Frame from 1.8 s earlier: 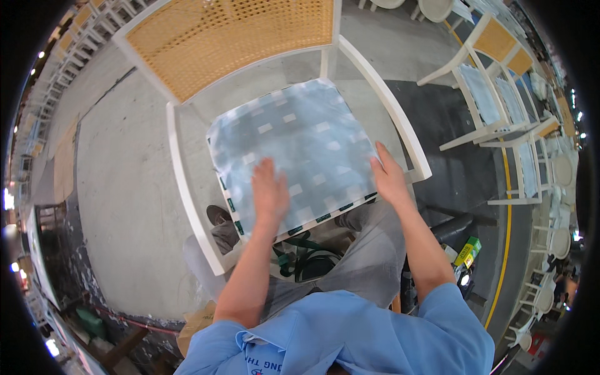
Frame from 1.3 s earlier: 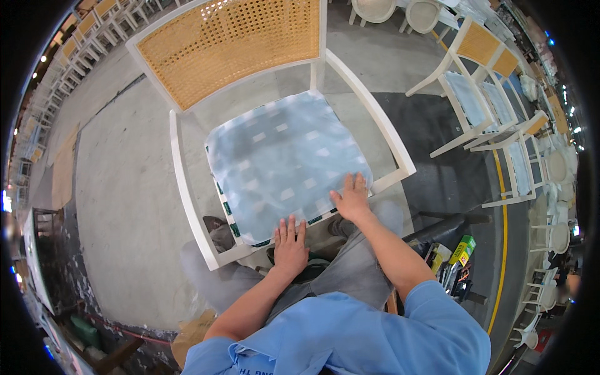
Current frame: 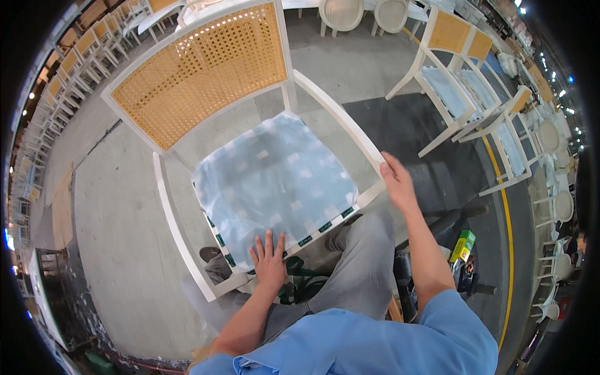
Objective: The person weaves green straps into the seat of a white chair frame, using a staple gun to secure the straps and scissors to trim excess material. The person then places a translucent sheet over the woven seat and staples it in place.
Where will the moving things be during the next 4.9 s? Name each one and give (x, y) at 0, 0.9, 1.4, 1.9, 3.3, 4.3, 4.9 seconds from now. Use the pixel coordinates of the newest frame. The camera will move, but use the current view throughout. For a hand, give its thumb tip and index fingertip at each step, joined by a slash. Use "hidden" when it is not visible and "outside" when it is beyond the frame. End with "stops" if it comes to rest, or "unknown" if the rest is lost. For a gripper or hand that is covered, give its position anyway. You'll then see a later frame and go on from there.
yellow pneumatic staple gun: (442, 255) (442, 255) (433, 264) (432, 207) (366, 183) (366, 193) (365, 193)
left hand: (281, 262)/(280, 234) (335, 222)/(344, 206) (337, 222)/(351, 210) (341, 226)/(346, 207) (350, 229)/(355, 213) (351, 229)/(354, 214) unknown
right hand: (382, 163)/(385, 154) (436, 233)/(439, 229) (428, 268)/(435, 266) (424, 219)/(428, 199) (383, 202)/(361, 187) (381, 207)/(358, 197) (379, 205)/(359, 198)

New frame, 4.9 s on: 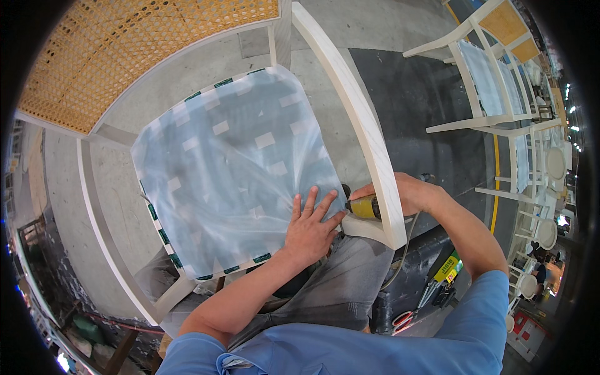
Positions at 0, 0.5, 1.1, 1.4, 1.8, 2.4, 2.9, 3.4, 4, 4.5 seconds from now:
yellow pneumatic staple gun: (367, 206) (366, 207) (365, 210) (371, 197) (363, 179) (358, 180) (350, 152) (347, 148) (335, 118) (332, 113)
right hand: (381, 214)/(356, 199) (382, 217)/(352, 199) (379, 217)/(349, 199) (383, 214)/(359, 188) (378, 194)/(352, 168) (371, 192)/(341, 169) (365, 167)/(334, 140) (364, 165)/(328, 138) (353, 134)/(320, 110) (353, 132)/(317, 107)

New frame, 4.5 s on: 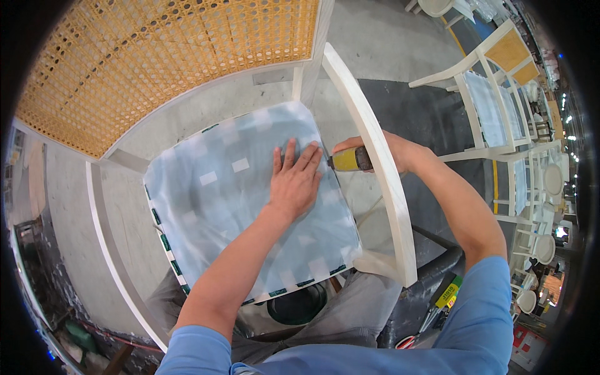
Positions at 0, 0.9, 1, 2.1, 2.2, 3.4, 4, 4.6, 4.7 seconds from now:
white armchair with cane back: (228, 148) (228, 148) (228, 148) (228, 148) (228, 148) (230, 228) hidden hidden outside
translucent sheet: (252, 202) (251, 201) (254, 202) (252, 201) (250, 201) (266, 178) stops
yellow pneumatic staple gun: (352, 159) (340, 129) (338, 125) (330, 105) (326, 103) (499, 250) outside (440, 367) (432, 356)
left hand: (317, 171)/(319, 147) (309, 147)/(310, 125) (306, 143)/(306, 121) (298, 128)/(304, 111) (296, 128)/(302, 111) (253, 274)/(272, 275) (286, 240)/(294, 227) (190, 300)/(191, 291) (189, 279)/(190, 271)
right hand: (368, 174)/(335, 149) (359, 143)/(323, 122) (358, 142)/(324, 117) (340, 126)/(328, 99) (337, 123)/(327, 99) (486, 260)/(492, 239) outside (420, 374)/(457, 347) (408, 364)/(445, 335)

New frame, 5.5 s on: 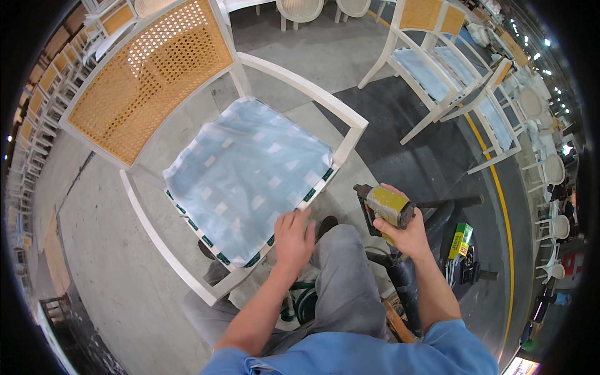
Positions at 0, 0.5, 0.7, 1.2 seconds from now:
yellow pneumatic staple gun: (387, 210) (393, 202) (388, 196) (358, 175)
left hand: (310, 227)/(307, 214) (318, 181)/(316, 175) (320, 182)/(319, 177) (325, 186)/(328, 173)
right hand: (373, 223)/(382, 190) (381, 213)/(388, 186) (376, 206)/(383, 180) (348, 181)/(351, 175)

